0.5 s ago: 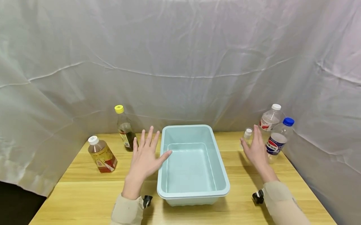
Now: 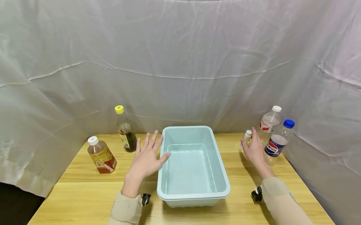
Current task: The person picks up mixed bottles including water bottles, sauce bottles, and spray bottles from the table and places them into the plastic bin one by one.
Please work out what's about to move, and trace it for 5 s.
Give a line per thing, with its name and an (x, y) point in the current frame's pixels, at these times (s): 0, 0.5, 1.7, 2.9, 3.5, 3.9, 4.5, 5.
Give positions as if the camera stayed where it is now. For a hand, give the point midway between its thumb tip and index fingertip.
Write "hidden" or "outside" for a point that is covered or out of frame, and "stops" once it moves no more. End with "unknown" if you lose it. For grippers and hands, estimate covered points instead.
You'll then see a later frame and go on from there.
small clear spray bottle: (246, 139) (245, 139) (243, 144) (224, 126) (206, 126) (193, 132) (182, 141) (179, 146)
right hand: (249, 133) (250, 132) (248, 137) (231, 120) (210, 120) (197, 127) (185, 135) (182, 139)

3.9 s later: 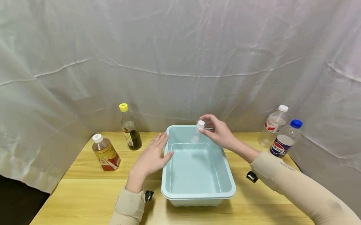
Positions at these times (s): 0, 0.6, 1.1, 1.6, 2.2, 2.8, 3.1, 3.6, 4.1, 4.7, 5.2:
small clear spray bottle: (198, 131) (186, 140) (183, 145) stops
right hand: (201, 126) (189, 134) (186, 138) (185, 140) (184, 139) (185, 135) (188, 133) (199, 131) (211, 132) (240, 131) (273, 130)

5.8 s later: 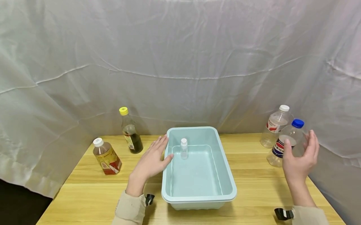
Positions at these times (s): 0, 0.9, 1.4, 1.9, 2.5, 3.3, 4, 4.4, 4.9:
Pepsi bottle with blue cap: (285, 142) (286, 142) (286, 143) (284, 140) (278, 130) (256, 123) (240, 117) (229, 117) (216, 124)
right hand: (300, 135) (294, 135) (294, 135) (294, 133) (289, 126) (267, 119) (253, 113) (240, 113) (224, 121)

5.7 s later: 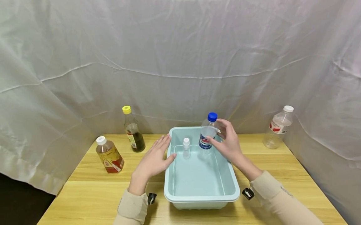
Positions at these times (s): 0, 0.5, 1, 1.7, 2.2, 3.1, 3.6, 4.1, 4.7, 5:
right hand: (213, 129) (209, 132) (208, 133) (211, 132) (220, 132) (251, 137) (272, 132) (286, 123) (289, 119) (287, 119)

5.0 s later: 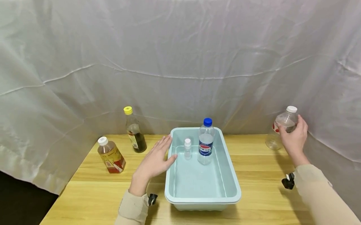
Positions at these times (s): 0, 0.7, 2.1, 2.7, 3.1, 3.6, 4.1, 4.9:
clear water bottle with red and white label: (282, 128) (281, 128) (278, 128) (276, 127) (273, 125) (256, 129) (236, 135) (203, 145)
right hand: (290, 119) (290, 121) (290, 126) (288, 126) (287, 125) (270, 128) (248, 133) (212, 142)

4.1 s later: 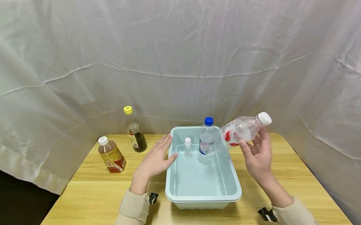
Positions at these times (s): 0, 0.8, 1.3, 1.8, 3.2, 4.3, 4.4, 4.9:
clear water bottle with red and white label: (236, 133) (203, 144) (191, 151) (186, 156) (185, 153) stops
right hand: (248, 131) (212, 140) (197, 146) (191, 150) (201, 143) (225, 139) (224, 140) (225, 143)

